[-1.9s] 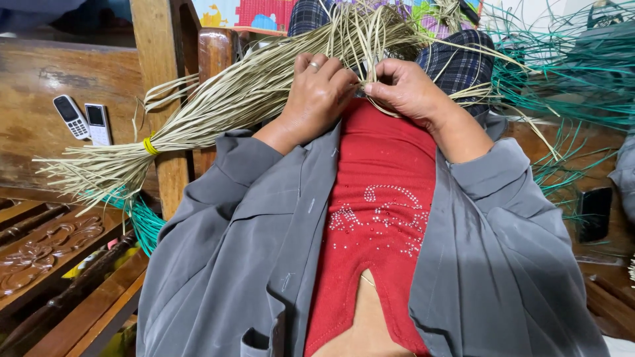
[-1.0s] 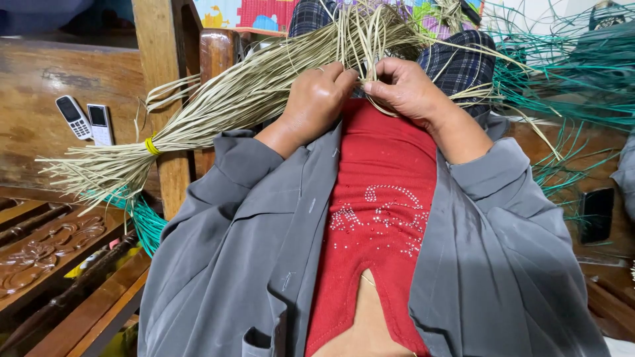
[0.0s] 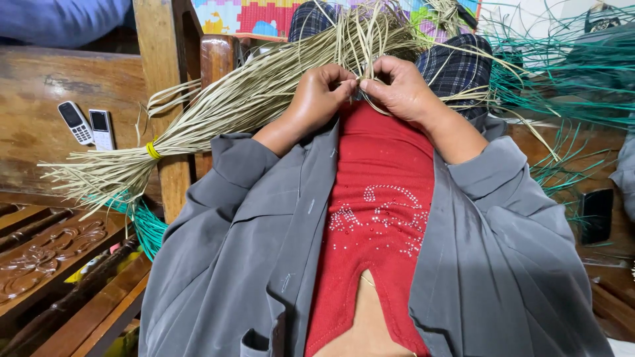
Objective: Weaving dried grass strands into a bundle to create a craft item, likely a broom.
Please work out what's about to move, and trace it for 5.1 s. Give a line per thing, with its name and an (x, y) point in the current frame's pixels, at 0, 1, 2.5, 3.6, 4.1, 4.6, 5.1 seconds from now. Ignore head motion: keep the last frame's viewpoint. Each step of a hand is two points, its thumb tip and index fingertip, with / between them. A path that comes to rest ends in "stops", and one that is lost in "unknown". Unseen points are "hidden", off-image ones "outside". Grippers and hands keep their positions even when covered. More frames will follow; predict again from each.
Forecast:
left hand: (352, 85)/(354, 86) (357, 88)/(354, 85) (354, 88)/(351, 90) (354, 88)/(354, 88) (359, 90)/(358, 88) stops
right hand: (365, 86)/(367, 83) (368, 86)/(368, 82) (374, 98)/(374, 89) (379, 84)/(381, 75) (358, 108)/(374, 93) (364, 103)/(379, 96) (365, 104)/(381, 97)

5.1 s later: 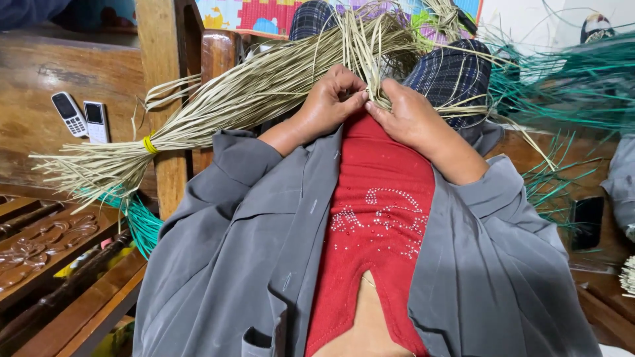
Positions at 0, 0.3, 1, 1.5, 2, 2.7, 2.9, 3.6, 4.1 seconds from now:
left hand: (365, 97)/(366, 95) (364, 94)/(362, 98) (360, 90)/(358, 94) (163, 55)/(165, 58) (185, 83)/(183, 83) (147, 81)/(143, 76) (143, 79)/(143, 73) (128, 56)/(126, 57) (149, 46)/(152, 46)

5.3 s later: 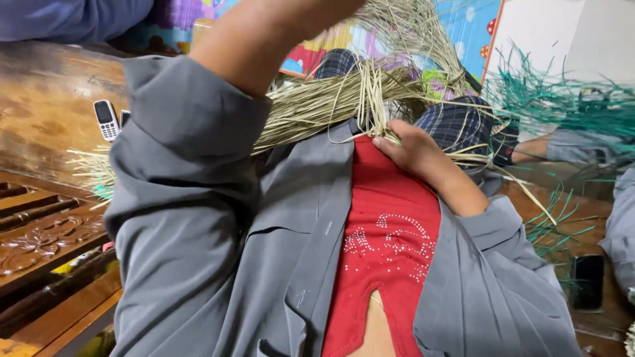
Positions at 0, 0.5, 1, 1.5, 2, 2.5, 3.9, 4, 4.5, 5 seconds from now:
single dried grass strand: hidden (353, 117) (355, 125) (354, 123) (354, 128) (358, 130) (376, 125) (377, 126) (380, 129) hidden
left hand: (452, 7)/(462, 2) (342, 122)/(345, 121) (338, 129)/(340, 128) (337, 128)/(338, 127) (338, 132)/(339, 131) (344, 136)/(343, 127) (366, 136)/(367, 135) stops
right hand: (372, 141)/(382, 131) (370, 136)/(379, 127) (371, 137)/(381, 130) (368, 137)/(380, 132) (379, 122)/(380, 137) (376, 122)/(380, 139) (383, 129)/(381, 139) (384, 130)/(382, 139) (391, 135)/(388, 133) (389, 142)/(387, 138)

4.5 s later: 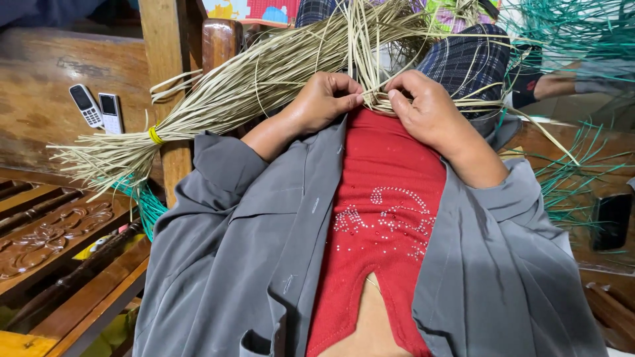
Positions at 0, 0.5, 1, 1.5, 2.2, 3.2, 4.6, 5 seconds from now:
woven dried grass piece: (372, 91) (368, 91) (367, 90) (365, 90) (367, 90) (356, 77) (369, 89) (372, 90)
left hand: (362, 101)/(366, 98) (357, 100)/(363, 98) (357, 101)/(360, 100) (359, 102)/(362, 101) (358, 100)/(358, 106) (357, 103)/(353, 107) (362, 101)/(360, 106) (363, 101)/(360, 108)
right hand: (390, 94)/(386, 92) (387, 103)/(385, 99) (376, 112)/(384, 111) (378, 113)/(376, 118) (386, 91)/(370, 81) (364, 84)/(363, 83) (377, 119)/(374, 114) (388, 113)/(397, 116)

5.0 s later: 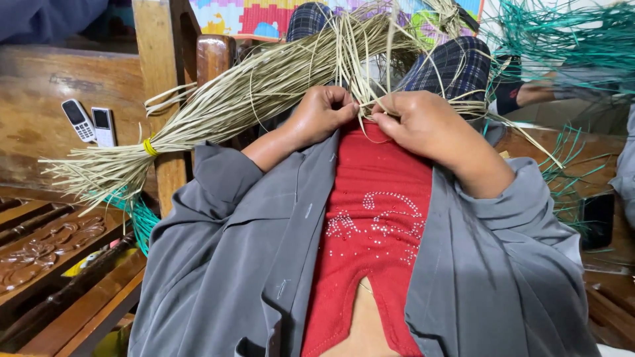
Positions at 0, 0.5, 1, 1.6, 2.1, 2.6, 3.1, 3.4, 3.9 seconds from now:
right hand: (378, 120)/(388, 123) (370, 129)/(384, 127) (368, 105)/(358, 108) (372, 99)/(371, 98) (373, 108)/(381, 104) (366, 122)/(383, 126) (521, 24)/(527, 37) (366, 136)/(368, 112) (363, 138)/(363, 117)

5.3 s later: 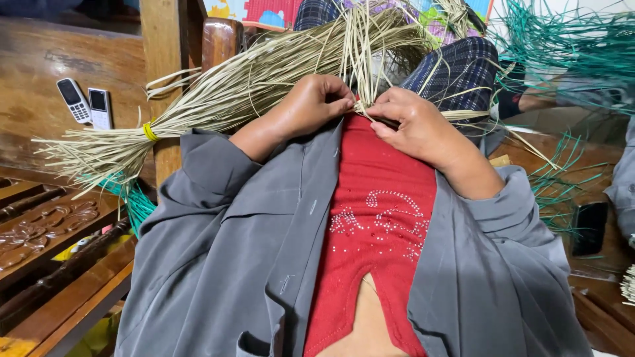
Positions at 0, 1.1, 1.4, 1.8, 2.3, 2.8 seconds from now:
left hand: (349, 106)/(350, 106) (361, 100)/(356, 109) (357, 75)/(352, 84) (239, 30)/(240, 28) (200, 66)/(194, 64) (215, 56)/(213, 54)

